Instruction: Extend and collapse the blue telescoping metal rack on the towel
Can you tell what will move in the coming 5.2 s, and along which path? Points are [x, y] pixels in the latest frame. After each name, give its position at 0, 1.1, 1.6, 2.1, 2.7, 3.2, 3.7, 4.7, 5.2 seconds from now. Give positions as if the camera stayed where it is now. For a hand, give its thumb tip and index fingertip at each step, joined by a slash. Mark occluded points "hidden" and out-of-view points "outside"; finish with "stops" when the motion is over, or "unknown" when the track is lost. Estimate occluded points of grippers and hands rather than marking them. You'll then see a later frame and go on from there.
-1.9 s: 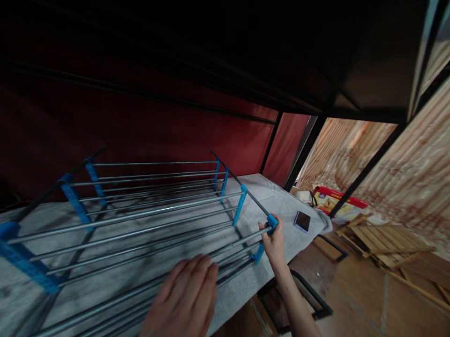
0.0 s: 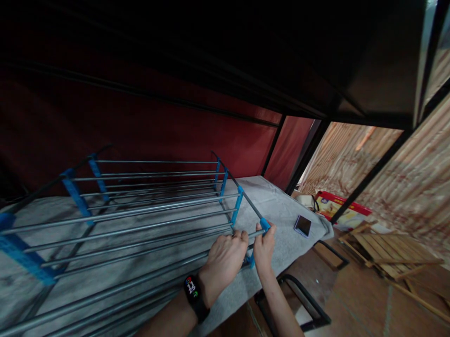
metal rack with blue plastic connectors: [158, 224] [157, 245] [155, 237] [154, 231] [156, 230] [155, 231] [157, 227] stops
left hand: [237, 244]/[245, 239] outside unknown

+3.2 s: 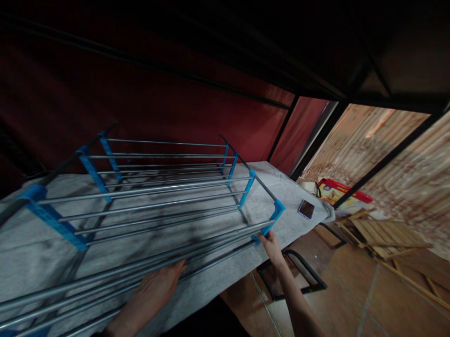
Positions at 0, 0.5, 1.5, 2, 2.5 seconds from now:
left hand: [180, 268]/[188, 263] [246, 238]/[250, 236] [255, 238]/[258, 233] stops

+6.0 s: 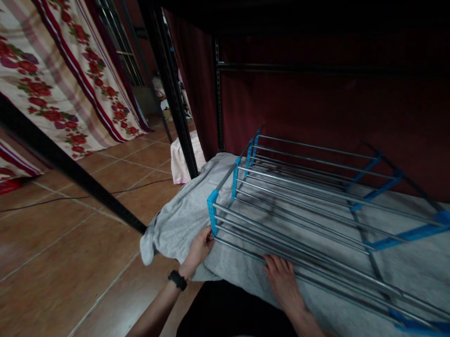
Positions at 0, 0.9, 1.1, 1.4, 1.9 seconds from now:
metal rack with blue plastic connectors: [297, 213] [293, 207] stops
left hand: [211, 243]/[219, 230] [218, 241]/[219, 238] [220, 242]/[219, 239] [220, 240]/[220, 237] [219, 237]/[222, 237]
right hand: [271, 268]/[265, 259] [250, 258]/[241, 246] [226, 246]/[219, 237] [227, 243]/[218, 240] [222, 241]/[218, 237]

